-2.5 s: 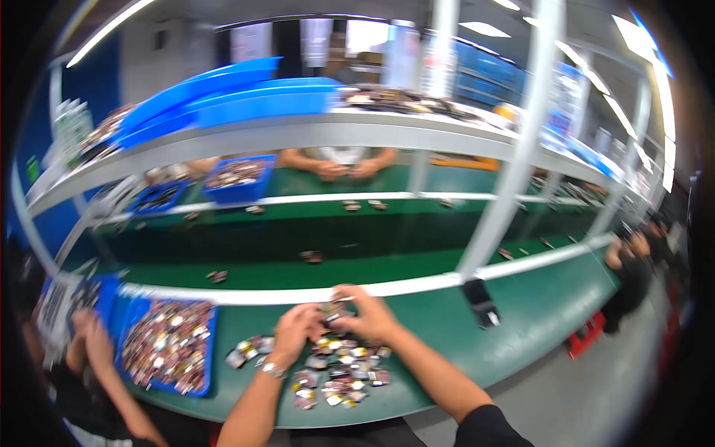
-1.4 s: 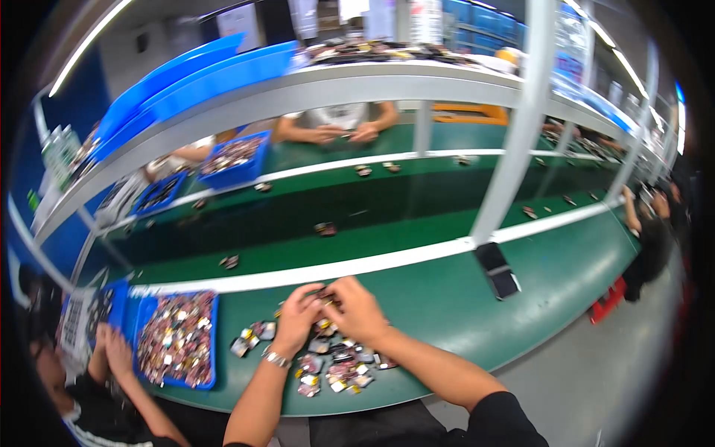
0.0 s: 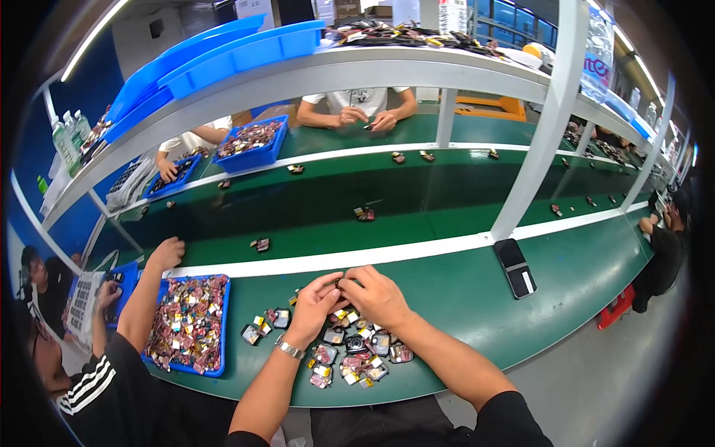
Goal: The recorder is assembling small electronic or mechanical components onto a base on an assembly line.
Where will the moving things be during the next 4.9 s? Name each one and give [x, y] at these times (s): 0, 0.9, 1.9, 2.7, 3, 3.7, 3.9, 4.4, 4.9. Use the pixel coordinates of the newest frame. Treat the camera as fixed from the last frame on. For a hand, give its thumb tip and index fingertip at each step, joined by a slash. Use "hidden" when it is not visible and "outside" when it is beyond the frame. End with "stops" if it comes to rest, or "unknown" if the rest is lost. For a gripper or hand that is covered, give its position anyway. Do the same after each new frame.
small black casing with circuit board: [342, 286] [343, 288] [342, 291] [364, 278] [373, 268] [371, 272] [365, 275] [348, 288] [339, 289]
left hand: [338, 290]/[341, 274] [337, 292]/[341, 276] [335, 294]/[341, 279] [356, 284]/[363, 272] [364, 279]/[369, 266] [361, 281]/[368, 269] [357, 284]/[366, 272] [336, 290]/[342, 277] [327, 283]/[331, 272]
right hand: [349, 294]/[346, 284] [354, 297]/[350, 290] [347, 298]/[346, 291] [369, 290]/[364, 281] [385, 279]/[380, 273] [383, 284]/[377, 278] [376, 289]/[370, 282] [345, 297]/[342, 289] [340, 299]/[339, 294]

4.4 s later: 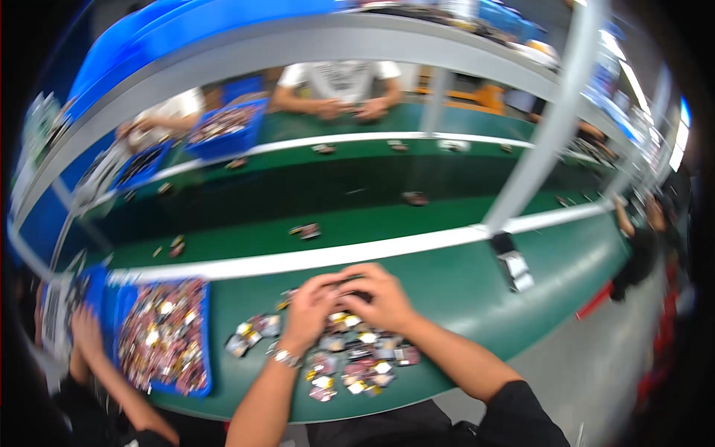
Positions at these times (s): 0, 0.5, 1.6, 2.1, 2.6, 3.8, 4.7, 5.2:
small black casing with circuit board: [349, 291] [333, 290] [343, 285] [353, 280] [356, 275] [345, 285] stops
left hand: [335, 293]/[340, 278] [324, 285]/[327, 272] [330, 290]/[335, 274] [340, 286]/[345, 269] [340, 284]/[347, 267] [331, 291]/[335, 276] stops

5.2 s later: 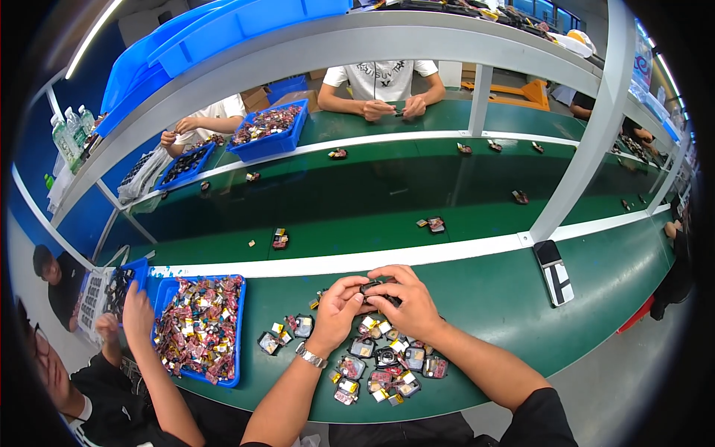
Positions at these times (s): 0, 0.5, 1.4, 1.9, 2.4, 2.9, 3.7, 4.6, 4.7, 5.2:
small black casing with circuit board: [374, 291] [372, 293] [367, 294] [369, 293] [373, 293] [382, 293] [442, 231] stops
left hand: [360, 294]/[365, 280] [357, 295]/[365, 281] [353, 295]/[360, 282] [355, 291]/[361, 276] [355, 293]/[358, 279] [355, 291]/[353, 271] [333, 287]/[334, 277] [361, 298]/[367, 291] stops
right hand: [374, 299]/[370, 293] [372, 302]/[367, 293] [368, 305]/[361, 292] [373, 296]/[371, 287] [370, 299]/[371, 291] [372, 284]/[376, 278] [466, 216]/[477, 211] [567, 213]/[576, 202] [567, 205]/[572, 199] [571, 197]/[577, 190]

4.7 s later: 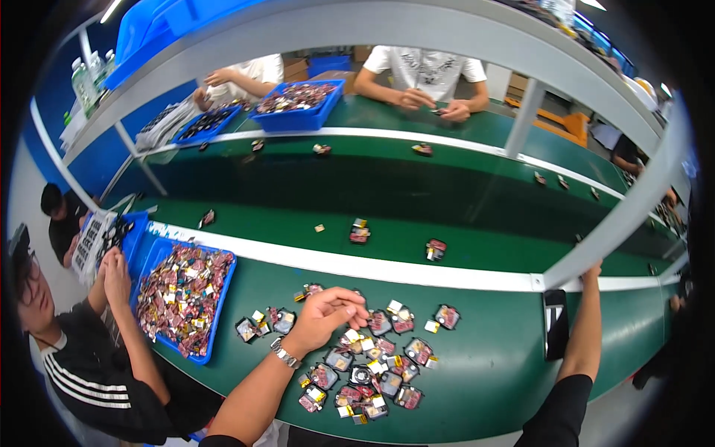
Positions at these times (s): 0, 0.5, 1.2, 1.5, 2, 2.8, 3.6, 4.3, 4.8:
small black casing with circuit board: hidden hidden [524, 345] [428, 364] [402, 341] hidden hidden hidden hidden
small black casing with circuit board: [360, 232] [360, 232] [360, 232] [360, 232] [360, 232] [341, 314] [343, 297] [346, 303] [349, 303]
left hand: [352, 309]/[362, 302] [347, 306]/[357, 300] [350, 306]/[358, 302] [352, 305]/[360, 302] [343, 297]/[350, 295] [329, 278]/[341, 276] [335, 286]/[346, 270] [337, 293]/[347, 276] [331, 289]/[344, 276]
right hand: [580, 249]/[587, 243] [586, 241]/[593, 236] [515, 349]/[529, 323] [436, 372]/[435, 339] [390, 310]/[407, 280] [346, 318]/[341, 281] [350, 304]/[346, 292] [345, 307]/[346, 300] [344, 304]/[345, 296]

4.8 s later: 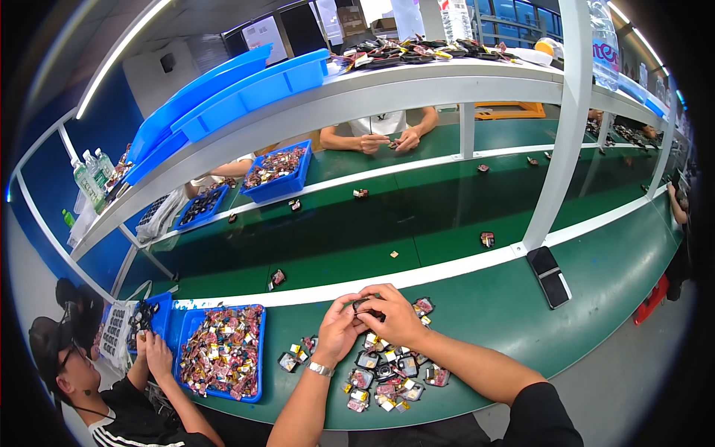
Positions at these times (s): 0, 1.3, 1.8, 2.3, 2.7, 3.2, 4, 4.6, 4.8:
small black casing with circuit board: [364, 306] [363, 306] [362, 310] [361, 309] [366, 307] [382, 234] [412, 247] stops
small black casing with circuit board: [277, 278] [277, 278] [277, 278] [277, 278] [277, 278] [277, 278] [338, 278] [365, 311] [367, 314]
left hand: [351, 308]/[359, 296] [352, 308]/[356, 297] [354, 307]/[358, 296] [354, 308]/[358, 298] [353, 307]/[359, 296] [351, 306]/[351, 303] [335, 302]/[336, 300] [360, 307]/[371, 294] [365, 314]/[371, 296]
right hand: [364, 316]/[363, 309] [365, 314]/[360, 306] [366, 310]/[366, 302] [365, 310]/[368, 305] [365, 309]/[365, 298] [373, 252]/[377, 243] [355, 288]/[350, 258] [381, 320]/[374, 308] [380, 320]/[379, 314]

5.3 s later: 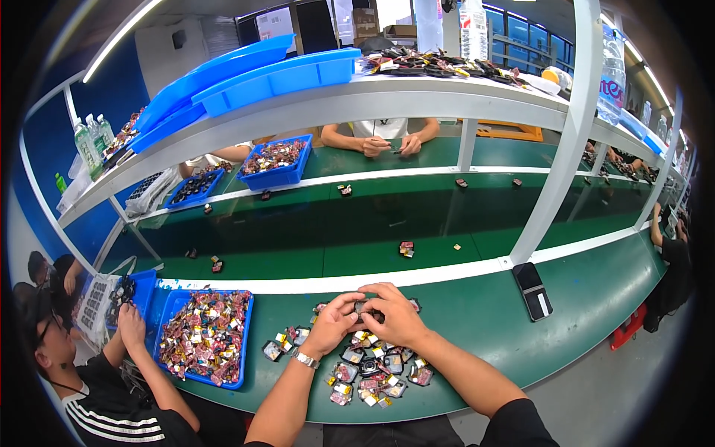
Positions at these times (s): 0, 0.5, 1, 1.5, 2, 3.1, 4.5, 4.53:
small black casing with circuit board: [364, 310] [366, 309] [366, 310] [352, 309] [337, 316] [343, 315] [362, 294] [368, 285]
left hand: [357, 314]/[363, 297] [351, 309]/[361, 297] [351, 310]/[358, 298] [346, 311]/[353, 300] [366, 306]/[374, 295] [369, 301]/[380, 293] [347, 303]/[348, 293] [344, 301]/[345, 291]
right hand: [367, 317]/[367, 313] [364, 317]/[364, 312] [364, 317]/[360, 310] [360, 318]/[356, 310] [378, 312]/[372, 304] [380, 312]/[372, 303] [367, 290]/[368, 283] [371, 276]/[373, 271]

